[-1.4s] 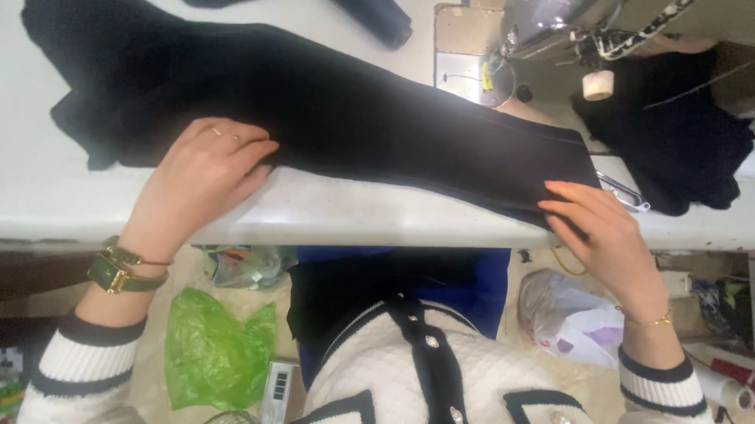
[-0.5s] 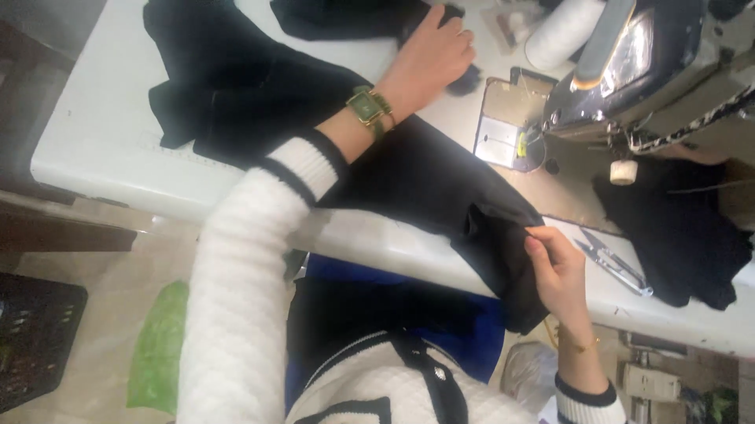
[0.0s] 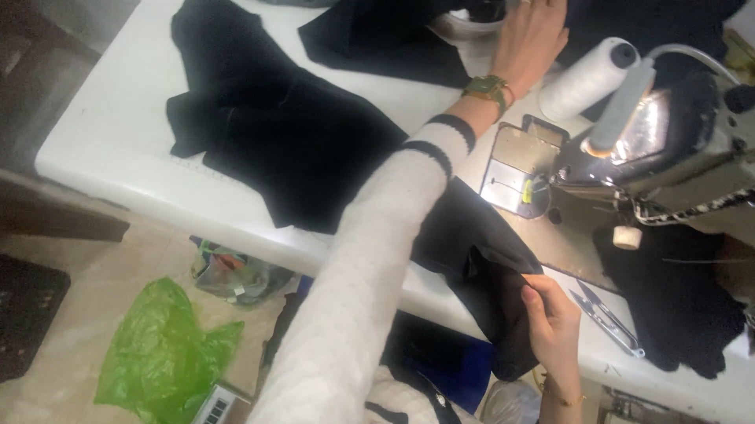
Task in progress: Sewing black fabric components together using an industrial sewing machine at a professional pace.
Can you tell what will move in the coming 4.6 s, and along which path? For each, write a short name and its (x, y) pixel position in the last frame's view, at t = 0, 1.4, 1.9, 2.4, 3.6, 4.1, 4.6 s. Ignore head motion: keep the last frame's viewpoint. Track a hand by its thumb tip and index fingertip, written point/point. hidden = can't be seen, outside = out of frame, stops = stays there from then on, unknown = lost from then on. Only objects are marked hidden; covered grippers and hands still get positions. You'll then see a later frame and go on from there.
black fabric panel: (324, 153) (187, 92) stops
large black fabric bodice panel: hidden (439, 204) (398, 186) (313, 181) stops
black fabric strip with white lines: (363, 336) (363, 336) (363, 336) (384, 335) (452, 375) (511, 397) (448, 261)
right hand: (530, 288)/(519, 283) (642, 311)/(628, 302) (572, 275)/(587, 261) (430, 361)/(434, 321) (547, 378)/(531, 381) (738, 418)/(714, 398) (627, 312)/(622, 315)

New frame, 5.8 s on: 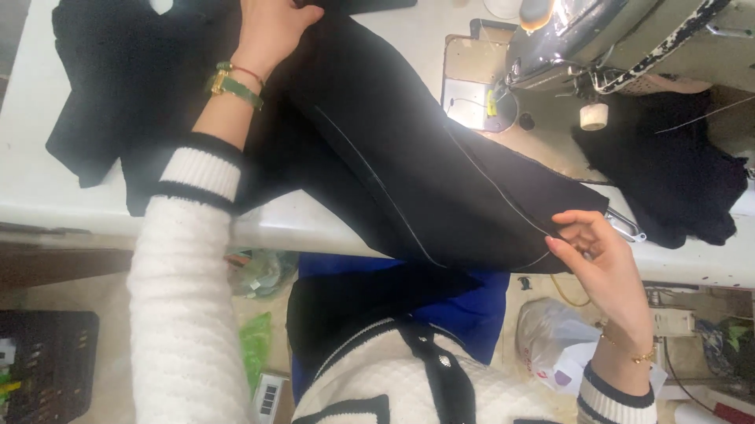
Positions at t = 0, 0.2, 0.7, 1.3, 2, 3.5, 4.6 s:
large black fabric bodice panel: (265, 159) (265, 159) (299, 99) (252, 92) (303, 130) (314, 115) (326, 121)
black fabric strip with white lines: (413, 165) (418, 168) (446, 180) (417, 162) (421, 251) (395, 204) (416, 196)
left hand: (319, 10)/(309, 3) (367, 38)/(352, 15) (448, 129)/(448, 100) (393, 79)/(395, 48) (446, 201)/(433, 138) (452, 112)/(440, 128) (458, 123)/(459, 124)
right hand: (550, 241)/(553, 223) (552, 233)/(554, 218) (579, 184)/(582, 169) (524, 171)/(526, 150) (533, 355)/(533, 353) (431, 225)/(424, 191) (447, 208)/(442, 207)

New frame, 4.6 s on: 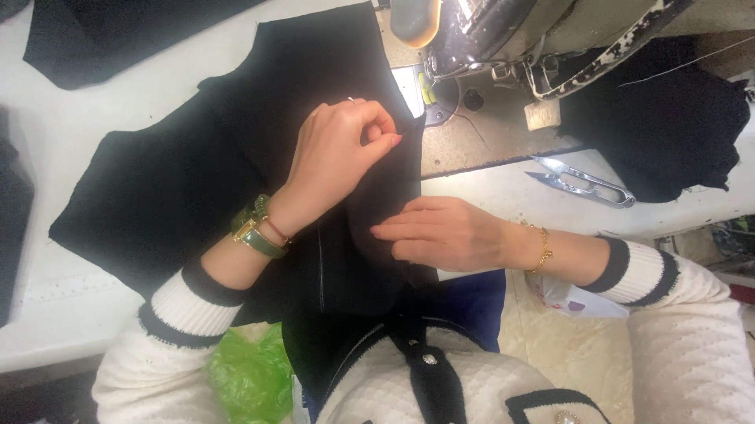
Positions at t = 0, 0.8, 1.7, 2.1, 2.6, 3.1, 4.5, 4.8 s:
large black fabric bodice panel: (242, 165) (255, 164) (272, 176) (273, 170) stops
black fabric strip with white lines: (366, 236) (376, 243) (404, 248) (401, 250) stops
left hand: (391, 136)/(393, 138) (409, 187)/(418, 146) (438, 215)/(436, 161) (437, 218)/(442, 165) (437, 219)/(448, 165) (435, 217)/(436, 164) stops
right hand: (398, 259)/(395, 251) (404, 259)/(401, 250) (452, 160)/(447, 147) (455, 152)/(449, 142) (458, 150)/(456, 139) (464, 159)/(451, 161) (454, 173)/(450, 167) (453, 173)/(453, 167)

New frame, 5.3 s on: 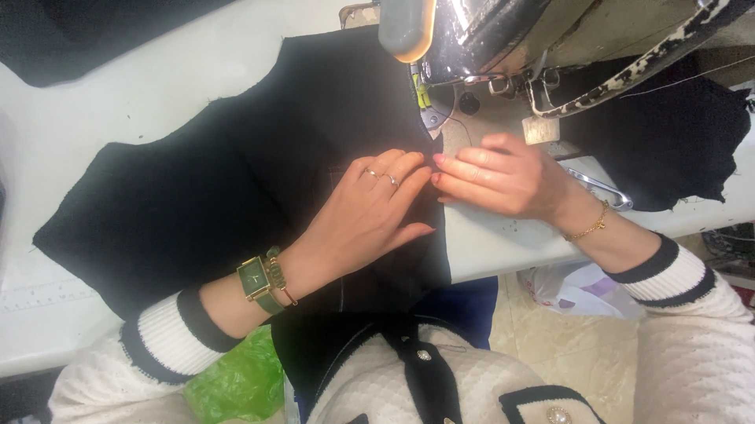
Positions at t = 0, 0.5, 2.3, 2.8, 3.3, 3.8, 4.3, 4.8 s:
large black fabric bodice panel: (254, 177) (256, 173) (249, 176) (251, 172) (243, 159) (251, 161) (248, 158) (240, 156)
black fabric strip with white lines: (389, 261) (390, 260) (388, 260) (390, 255) (385, 244) (388, 243) (387, 242) (389, 237)
left hand: (428, 228)/(428, 173) (428, 228)/(428, 174) (431, 224)/(429, 168) (430, 215)/(428, 158) (426, 189)/(421, 131) (427, 191)/(420, 131) (426, 185)/(419, 126) (428, 180)/(418, 119)

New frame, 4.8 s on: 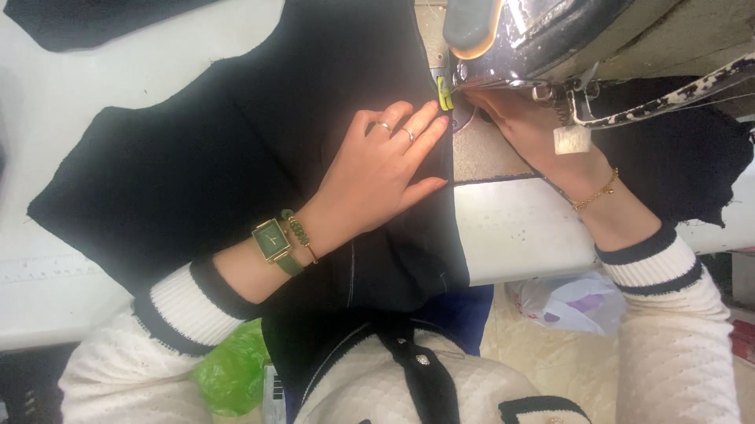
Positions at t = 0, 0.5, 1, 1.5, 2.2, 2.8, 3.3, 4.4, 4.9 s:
large black fabric bodice panel: (260, 141) (265, 144) (261, 144) (265, 156) (260, 159) (260, 153) (262, 137) (270, 142) (262, 145)
left hand: (444, 181)/(441, 120) (443, 181)/(441, 120) (439, 191)/(439, 128) (441, 215)/(442, 154) (443, 211)/(442, 144) (444, 198)/(441, 136) (447, 181)/(443, 119) (447, 174)/(446, 128) (443, 177)/(443, 130)
right hand: (477, 113)/(463, 85) (478, 96)/(474, 69) (488, 107)/(466, 85) (472, 135)/(458, 116) (486, 138)/(474, 137) (461, 144)/(455, 124) (462, 136)/(457, 113) unknown

